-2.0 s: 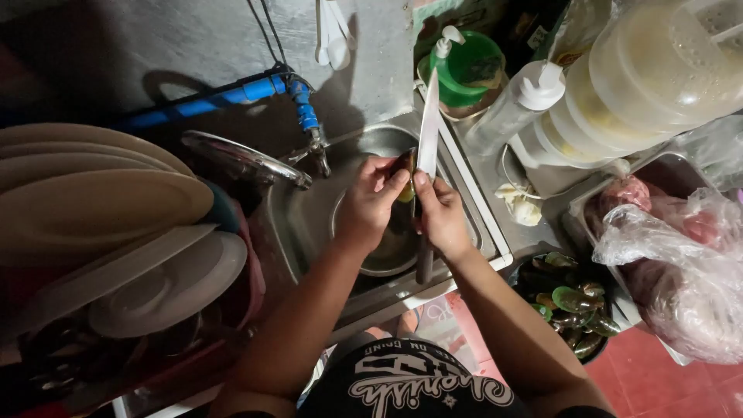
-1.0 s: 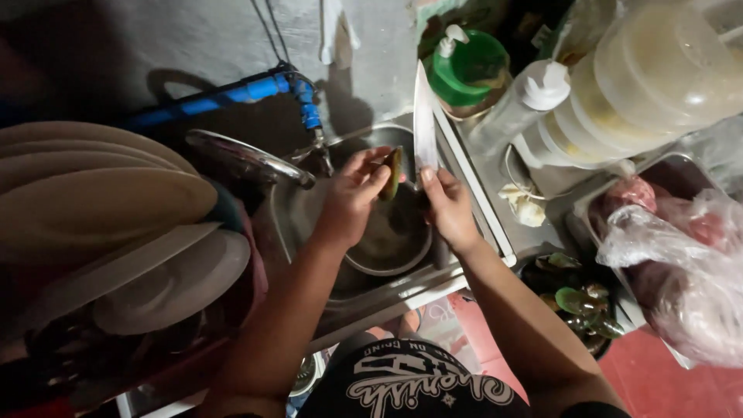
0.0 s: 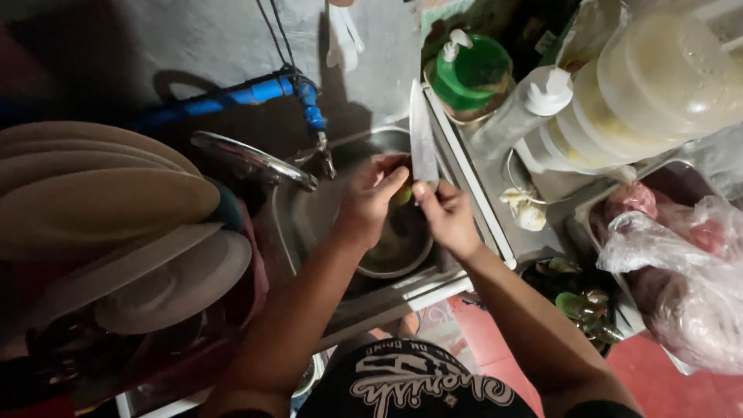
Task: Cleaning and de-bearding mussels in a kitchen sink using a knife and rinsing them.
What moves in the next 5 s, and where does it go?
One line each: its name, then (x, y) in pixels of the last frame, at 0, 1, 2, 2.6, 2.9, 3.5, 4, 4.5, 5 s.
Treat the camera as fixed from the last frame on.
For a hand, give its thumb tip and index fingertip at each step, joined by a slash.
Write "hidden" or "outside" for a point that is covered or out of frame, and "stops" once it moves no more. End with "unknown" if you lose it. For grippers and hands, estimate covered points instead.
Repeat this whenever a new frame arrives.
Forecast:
large kitchen knife: (426, 170) (435, 167) (429, 173) (437, 164) (430, 169) (430, 172) (436, 159) (457, 153) (450, 148)
golden-brown mussel: (403, 187) (412, 179) (408, 168) (412, 164) (407, 169) (405, 179) (406, 163) (414, 153) (425, 171)
left hand: (405, 165)/(403, 157) (414, 171)/(409, 157) (410, 154)/(402, 148) (406, 147)/(402, 134) (397, 151)/(393, 141) (403, 151)/(402, 161) (389, 143)/(389, 159) (398, 130)/(393, 151) (421, 158)/(420, 162)
right hand: (418, 185)/(422, 199) (427, 176)/(427, 196) (418, 185)/(417, 206) (434, 175)/(432, 195) (422, 181)/(420, 200) (424, 186)/(427, 202) (428, 173)/(430, 195) (453, 165)/(439, 181) (449, 155)/(431, 175)

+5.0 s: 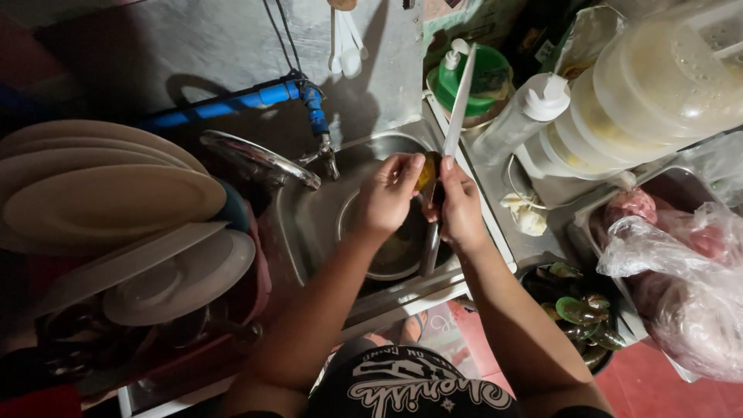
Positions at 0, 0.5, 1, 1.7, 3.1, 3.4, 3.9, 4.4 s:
large kitchen knife: (449, 151) (436, 156) (451, 148) (458, 181) (428, 167) (409, 190) (440, 247) (427, 237)
golden-brown mussel: (425, 173) (416, 176) (416, 168) (408, 175) (409, 185) (441, 194) (490, 208) (572, 288)
left hand: (421, 160)/(420, 165) (408, 156)/(410, 163) (407, 156)/(413, 160) (404, 176)/(408, 161) (400, 179)/(400, 185) (382, 169)/(392, 178) (490, 210)/(484, 196) (576, 287)/(568, 276)
right hand: (448, 158)/(430, 178) (429, 166)/(422, 186) (435, 166)/(439, 177) (472, 149)/(454, 195) (425, 166)/(417, 200) (398, 201)/(406, 205) (442, 200)/(427, 219) (407, 244)/(416, 241)

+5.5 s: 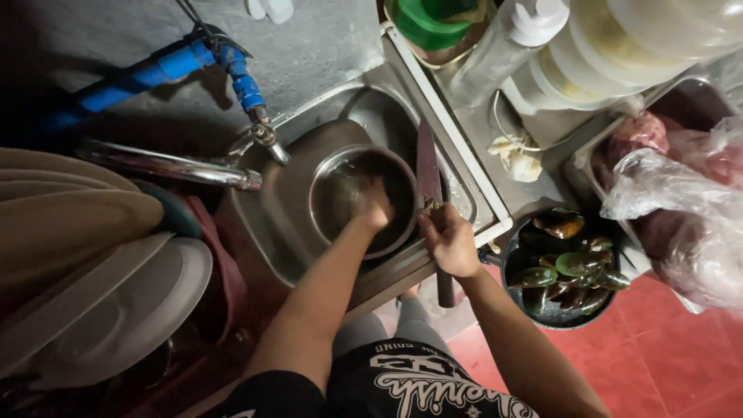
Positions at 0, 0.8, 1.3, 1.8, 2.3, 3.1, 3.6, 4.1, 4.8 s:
large kitchen knife: (430, 200) (389, 174) (401, 177) (394, 179) (405, 171) (398, 174) (411, 157) (394, 182) (419, 166)
dark green mussel: hidden (359, 187) (359, 182) (371, 207) (381, 198) (378, 193) (381, 185) (383, 202) (383, 197)
left hand: (393, 210)/(379, 185) (342, 167)/(347, 149) (364, 158)/(366, 136) (387, 174)/(394, 147) (403, 197)/(385, 165) (389, 183)/(379, 170) (380, 153)/(390, 152) (384, 156)/(390, 164) (388, 159)/(392, 161)
right hand: (422, 218)/(433, 222) (363, 191)/(377, 181) (390, 196)/(399, 199) (380, 200)/(411, 190) (386, 190)/(403, 189) (385, 197)/(411, 186) (401, 168)/(405, 190) (384, 198)/(407, 200) (399, 195)/(433, 181)

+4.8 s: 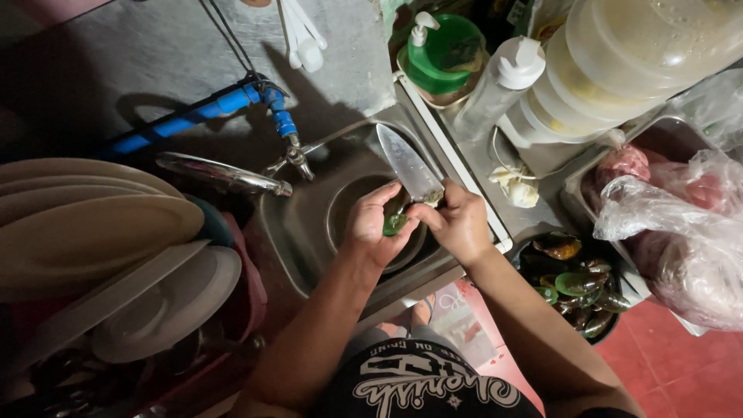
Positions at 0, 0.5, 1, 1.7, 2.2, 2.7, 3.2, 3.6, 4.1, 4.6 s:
large kitchen knife: (426, 189) (421, 195) (429, 194) (434, 213) (419, 197) (406, 188) (413, 184) (419, 159) (416, 172) (415, 177)
dark green mussel: (395, 217) (392, 223) (401, 214) (374, 209) (380, 208) (390, 213) (396, 209) (394, 200) (395, 206) (392, 209)
left hand: (399, 183)/(403, 186) (420, 217)/(409, 208) (424, 203)/(412, 182) (373, 183)/(404, 178) (375, 189)/(396, 188) (380, 191)/(394, 195) (382, 182)/(400, 185) (387, 179)/(406, 198) (390, 180)/(406, 188) (389, 185)/(410, 194)
right hand: (409, 213)/(438, 203) (407, 218)/(434, 200) (416, 212)/(426, 211) (434, 214)/(430, 250) (403, 217)/(426, 226) (395, 209)/(428, 212) (400, 205)/(432, 208) (408, 189)/(430, 201) (403, 195)/(433, 194) (403, 194)/(437, 198)

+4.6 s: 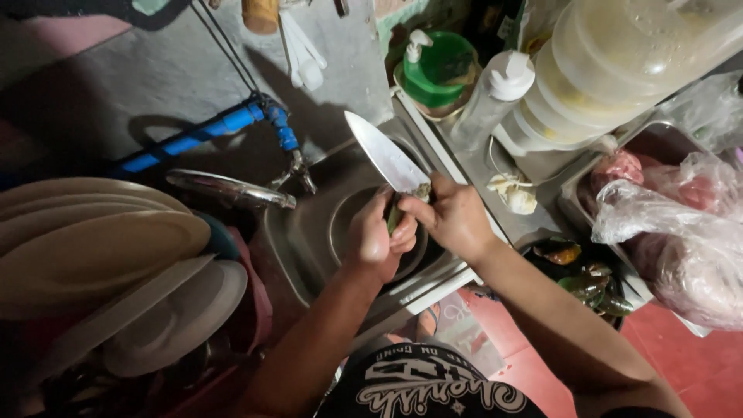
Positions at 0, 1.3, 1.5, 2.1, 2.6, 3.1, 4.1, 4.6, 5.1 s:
large kitchen knife: (413, 182) (430, 181) (447, 155) (451, 196) (449, 246) (443, 237) (454, 242) (441, 241) (420, 238)
dark green mussel: (392, 214) (409, 210) (404, 212) (371, 210) (447, 224) (541, 241) hidden hidden hidden
round steel bowl: (376, 235) (376, 235) (376, 235) (376, 235) (376, 235) (376, 235) (376, 235) (367, 224) (333, 216)
left hand: (389, 191)/(410, 198) (407, 188)/(425, 201) (402, 182)/(434, 198) (381, 193)/(377, 212) (383, 226)/(372, 222) (525, 241)/(528, 229) (361, 213)/(355, 204) (326, 225)/(323, 221) (294, 215)/(291, 232)
right hand: (403, 199)/(436, 202) (422, 198)/(449, 201) (437, 179)/(443, 199) (459, 187)/(453, 220) (449, 237)/(447, 252) (447, 234)/(448, 249) (449, 227)/(441, 241) (439, 229)/(436, 245) (401, 221)/(407, 220)

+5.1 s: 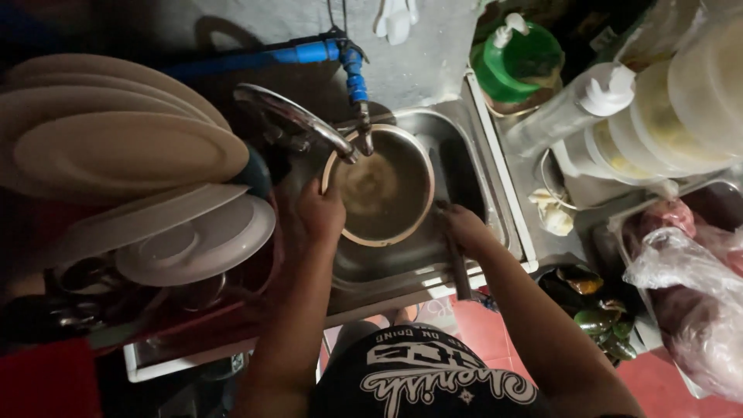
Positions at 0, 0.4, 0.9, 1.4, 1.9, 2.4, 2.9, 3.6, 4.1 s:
large kitchen knife: (449, 232) (419, 233) (428, 217) (455, 222) (486, 178) (480, 213) (463, 233) (427, 237) (466, 202)
round steel bowl: (377, 186) (373, 184) (370, 190) (405, 190) (438, 179) (418, 183) (401, 214) (367, 210) (431, 165)
left hand: (336, 174)/(327, 191) (325, 186)/(322, 197) (329, 193)/(323, 206) (376, 209)/(376, 208) (382, 210)/(374, 198) (338, 179)/(323, 157) (352, 168)/(353, 161) (414, 169)/(414, 163) (398, 168)/(391, 179)
right hand: (437, 210)/(440, 211) (408, 225)/(408, 228) (419, 227)/(422, 223) (436, 227)/(454, 215) (482, 196)/(475, 175) (469, 197)/(471, 203) (444, 222)/(446, 224) (414, 229)/(416, 235) (444, 216)/(464, 183)

